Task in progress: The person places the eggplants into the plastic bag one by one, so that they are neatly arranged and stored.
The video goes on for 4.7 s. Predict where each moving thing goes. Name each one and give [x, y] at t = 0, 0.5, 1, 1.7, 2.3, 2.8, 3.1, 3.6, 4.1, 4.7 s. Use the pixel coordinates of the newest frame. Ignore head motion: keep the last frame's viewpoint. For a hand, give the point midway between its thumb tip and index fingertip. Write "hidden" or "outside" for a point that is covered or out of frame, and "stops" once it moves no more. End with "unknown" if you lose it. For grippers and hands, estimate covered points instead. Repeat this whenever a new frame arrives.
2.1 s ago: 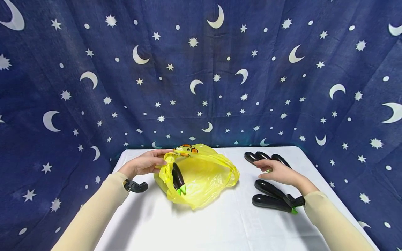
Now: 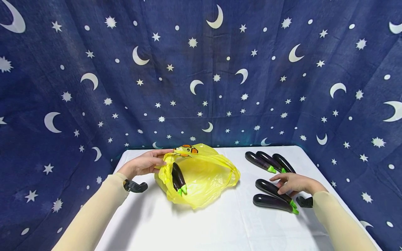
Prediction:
dark purple eggplant with green stem: [273, 190] [273, 189] [273, 189] [273, 189] [273, 187] [273, 187] [273, 186] [272, 184] [271, 179] [266, 176]
right hand: [278, 189] [279, 190] [279, 191] [278, 190] [277, 188] [277, 187] [277, 186] [277, 183] [275, 179] [269, 174]

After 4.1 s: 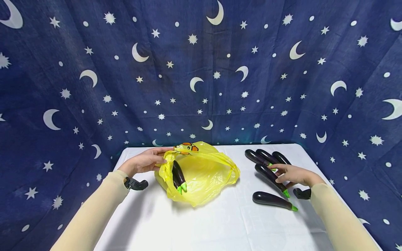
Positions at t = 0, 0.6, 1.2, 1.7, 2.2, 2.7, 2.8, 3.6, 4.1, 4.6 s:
dark purple eggplant with green stem: [271, 177] [266, 174] [259, 171] [253, 172] [246, 174] [237, 178] [236, 179] [217, 181] [205, 178] [198, 175]
right hand: [275, 177] [269, 171] [264, 169] [257, 169] [249, 171] [240, 175] [238, 177] [219, 178] [208, 176] [199, 173]

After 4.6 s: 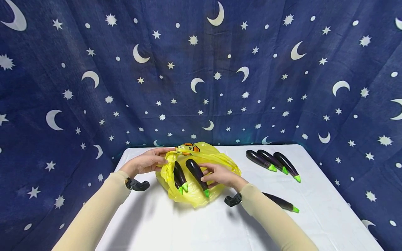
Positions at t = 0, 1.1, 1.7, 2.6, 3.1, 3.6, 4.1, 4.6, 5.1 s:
dark purple eggplant with green stem: [199, 176] [187, 170] [185, 171] [183, 174] stops
right hand: [200, 174] [188, 167] [186, 170] [183, 171] [184, 172] [187, 173] [190, 177] [201, 183] [220, 174]

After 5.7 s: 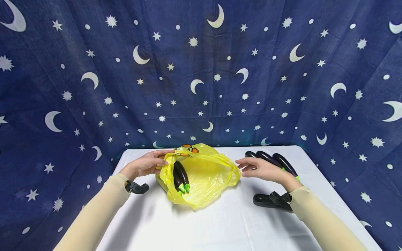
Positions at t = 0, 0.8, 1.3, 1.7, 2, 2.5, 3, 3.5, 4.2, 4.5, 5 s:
right hand: [241, 170] [255, 178] [263, 188] [272, 196] [277, 198] [280, 201] stops

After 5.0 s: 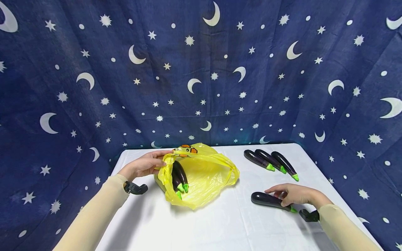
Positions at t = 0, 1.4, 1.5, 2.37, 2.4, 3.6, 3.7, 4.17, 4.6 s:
dark purple eggplant with green stem: [272, 201] [267, 197] [266, 196] [260, 188] [260, 188] [230, 177] [228, 176] [216, 177] [205, 179]
right hand: [277, 202] [270, 195] [269, 193] [265, 186] [264, 186] [235, 176] [233, 175] [220, 175] [208, 178]

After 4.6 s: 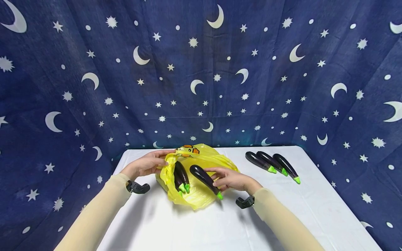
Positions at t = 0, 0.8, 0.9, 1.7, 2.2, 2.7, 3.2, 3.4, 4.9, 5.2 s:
dark purple eggplant with green stem: [207, 180] [193, 175] [193, 174] [189, 170] stops
right hand: [210, 179] [196, 175] [195, 174] [192, 167] [192, 168] [191, 169] [190, 169] [190, 169] [192, 173] [197, 176]

